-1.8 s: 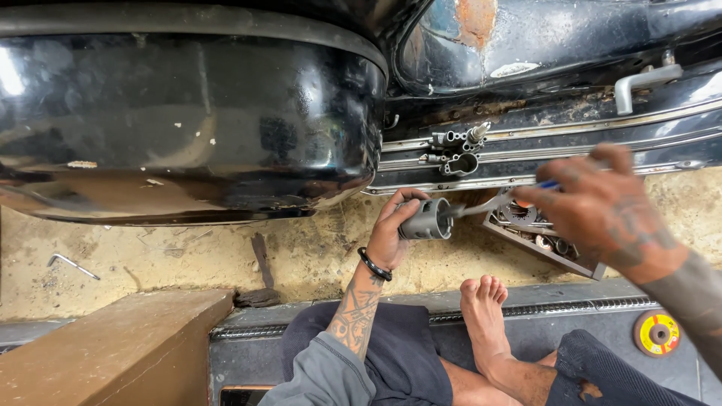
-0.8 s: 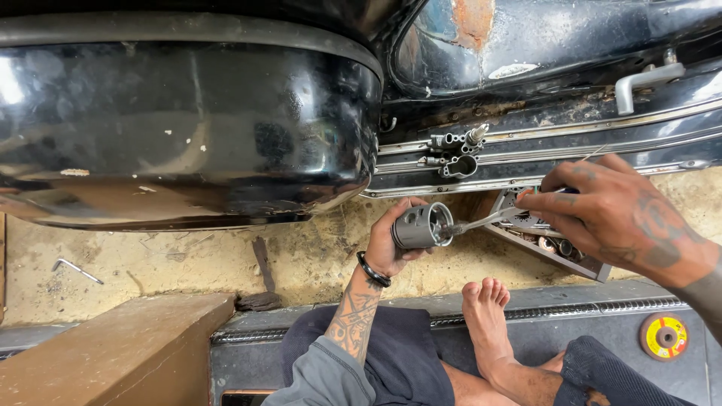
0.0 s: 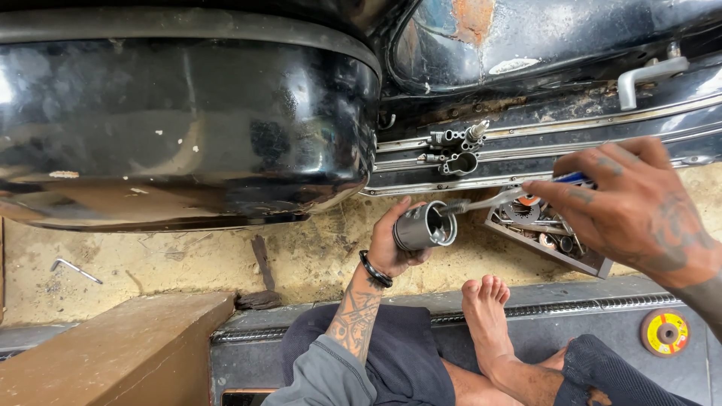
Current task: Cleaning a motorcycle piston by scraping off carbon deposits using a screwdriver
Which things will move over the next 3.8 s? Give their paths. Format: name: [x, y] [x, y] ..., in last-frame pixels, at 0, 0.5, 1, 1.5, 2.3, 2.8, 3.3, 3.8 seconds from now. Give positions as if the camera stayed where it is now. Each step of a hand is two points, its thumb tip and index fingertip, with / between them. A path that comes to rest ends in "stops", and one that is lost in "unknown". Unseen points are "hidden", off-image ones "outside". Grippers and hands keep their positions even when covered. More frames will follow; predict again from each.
blue-handled toothbrush: [510, 195] [524, 193] [536, 187] [500, 210] [496, 203] [509, 192] [500, 207] [506, 215]
left hand: [409, 200]/[432, 217] [411, 200]/[431, 211] [413, 201]/[432, 211] [418, 204]/[434, 213] [421, 203]/[433, 213] [421, 211]/[433, 199] [404, 205]/[422, 196] [402, 205]/[414, 203]
right hand: [547, 201]/[527, 191] [555, 200]/[538, 184] [568, 186]/[554, 180] [527, 215]/[510, 204] [526, 208]/[511, 192] [531, 204]/[518, 187] [537, 210]/[520, 194] [540, 229]/[520, 212]

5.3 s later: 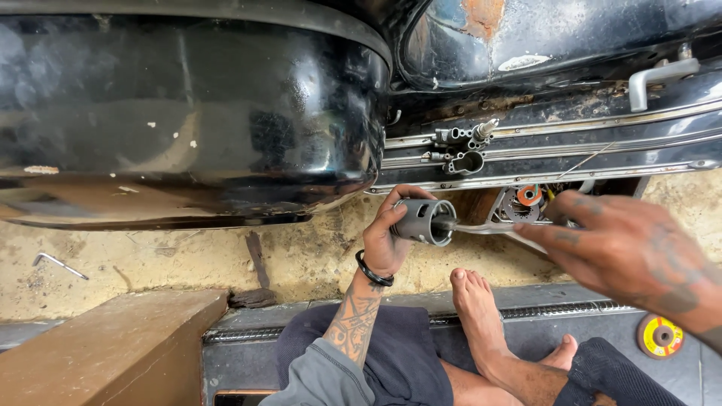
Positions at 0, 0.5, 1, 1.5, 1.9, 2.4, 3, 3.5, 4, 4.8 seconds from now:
grey metal piston: [425, 221] [425, 220] [423, 219] [429, 224] [427, 221] [423, 222] [401, 233] [407, 233] [401, 231] [403, 225]
blue-handled toothbrush: [503, 229] [490, 229] [492, 220] [495, 216] [491, 211] [497, 232] [466, 242] [458, 248] [465, 260] [480, 232]
left hand: [403, 208]/[423, 197] [407, 213]/[424, 196] [405, 200]/[426, 199] [416, 204]/[433, 205] [411, 207]/[427, 201] [402, 219]/[420, 203] [380, 213]/[402, 204] [381, 218]/[400, 212] [369, 209]/[394, 209] [371, 205]/[401, 200]
right hand: [542, 244]/[518, 229] [530, 243]/[505, 228] [525, 228]/[506, 215] [535, 237]/[507, 213] [532, 233]/[505, 207] [519, 251]/[502, 227] [511, 262]/[479, 234] [512, 281]/[471, 249] [496, 295]/[471, 261] [538, 262]/[507, 228]

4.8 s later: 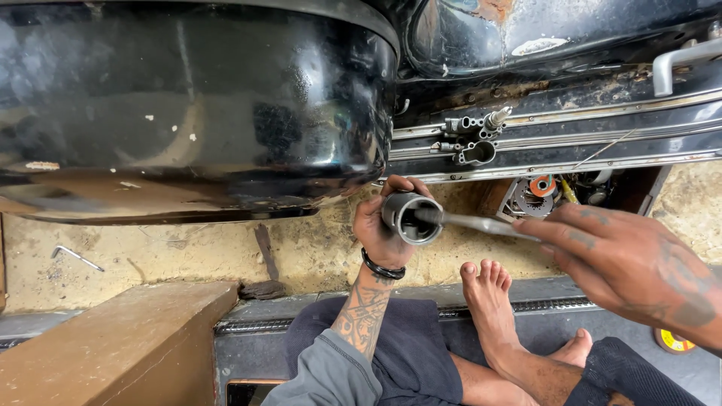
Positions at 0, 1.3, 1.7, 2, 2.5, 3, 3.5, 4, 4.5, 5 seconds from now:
grey metal piston: [412, 218] [422, 228] [430, 227] [436, 229] [430, 223] [430, 227] [426, 243] [430, 240] [426, 239] [432, 241]
blue-handled toothbrush: [492, 226] [515, 242] [602, 143] [588, 134] [585, 126] stops
thin metal rod: [601, 151] [601, 151] [601, 151] [601, 151] [595, 152] [635, 155] [496, 281] [469, 259] [456, 260] [462, 251]
left hand: [379, 198]/[409, 192] [394, 200]/[417, 202] [407, 206]/[430, 201] [417, 205]/[438, 202] [409, 199]/[432, 198] [407, 204]/[432, 199] [401, 218]/[430, 208] [404, 214]/[432, 206] [404, 209]/[432, 207] [412, 208]/[439, 208]
right hand: [552, 255]/[520, 220] [567, 259]/[556, 248] [625, 162]/[626, 152] [612, 146]/[612, 134] [590, 176]/[586, 167] [610, 174]/[607, 171] [513, 286]/[505, 270] [490, 280]/[471, 262] [481, 285]/[459, 266] [481, 284]/[464, 266]

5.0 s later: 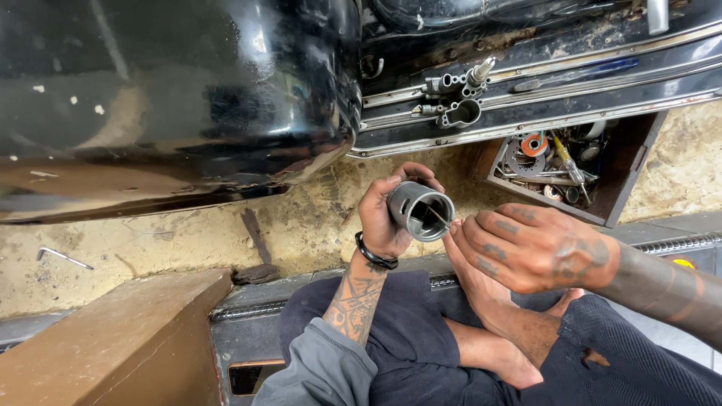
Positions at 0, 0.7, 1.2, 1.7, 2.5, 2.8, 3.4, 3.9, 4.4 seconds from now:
left hand: [397, 178]/[426, 176] [401, 174]/[433, 176] [404, 175]/[435, 178] [400, 174]/[428, 176] [407, 179]/[438, 176] [402, 176]/[432, 175] [399, 174]/[430, 168] [399, 173]/[430, 166] [400, 174]/[441, 168]

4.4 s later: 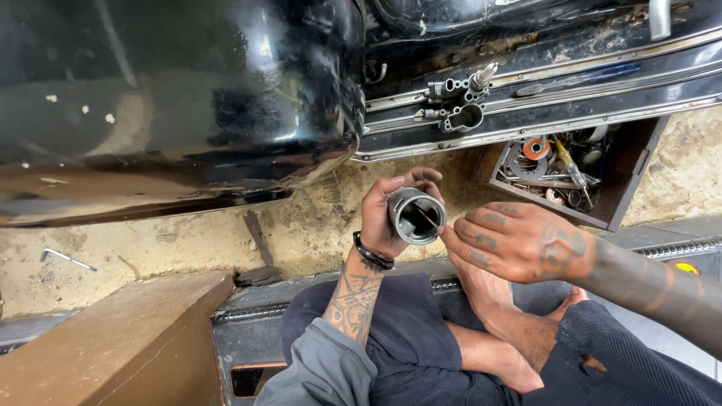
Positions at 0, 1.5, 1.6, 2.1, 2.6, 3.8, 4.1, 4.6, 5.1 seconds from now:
grey metal piston: [416, 215] [416, 208] [413, 208] [411, 205] [413, 202] [419, 206] [415, 203] [430, 207] [441, 197]
blue-handled toothbrush: [578, 80] [578, 80] [578, 80] [578, 80] [578, 80] [477, 204] [487, 213] [481, 223] [535, 222]
thin metal rod: [429, 219] [434, 216] [433, 214] [470, 203] [584, 94] [589, 83] stops
left hand: [401, 178]/[442, 172] [390, 188]/[415, 174] [386, 186]/[413, 174] [381, 183]/[412, 171] [384, 180]/[413, 169] [403, 189]/[417, 175] [391, 178]/[411, 175] [408, 173]/[429, 178] [424, 177]/[437, 174]
right hand: [463, 255]/[452, 238] [461, 239]/[450, 228] [456, 239]/[449, 225] [498, 206]/[495, 192] [610, 92]/[627, 101] [506, 213]/[490, 195] [490, 220]/[501, 221] [499, 227]/[482, 201] [545, 205]/[524, 191]

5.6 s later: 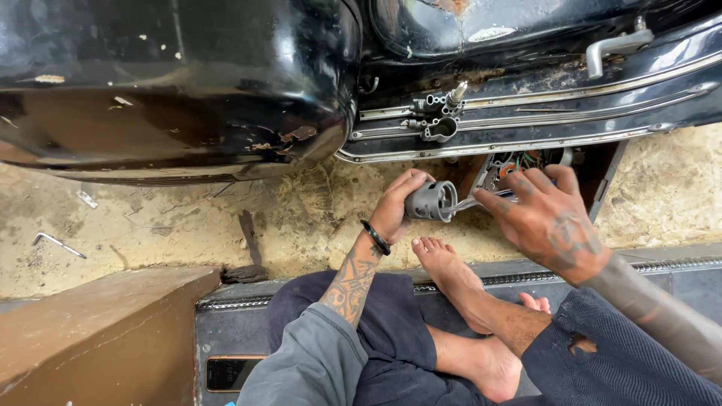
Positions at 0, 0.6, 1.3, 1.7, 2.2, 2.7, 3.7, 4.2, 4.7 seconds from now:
grey metal piston: [431, 202] [426, 195] [422, 190] [449, 194] [450, 240] [453, 240] [411, 246] [422, 244] [407, 229]
blue-handled toothbrush: [476, 200] [468, 171] [477, 158] [484, 216] [487, 255] [508, 256] [473, 296] [473, 278] [485, 244]
left hand: [422, 176]/[430, 181] [416, 174]/[418, 180] [412, 174]/[419, 172] [440, 177]/[443, 170] [427, 214]/[437, 217] [433, 216]/[443, 218] [380, 225]/[410, 224] [389, 226]/[415, 222] [372, 210]/[401, 211]
right hand: [496, 201]/[479, 187] [487, 175]/[480, 168] [499, 169]/[496, 157] [521, 202]/[504, 189] [515, 229]/[500, 218] [533, 231]/[520, 221] [497, 281]/[471, 258] [490, 271]/[472, 248] [491, 253]/[472, 239]

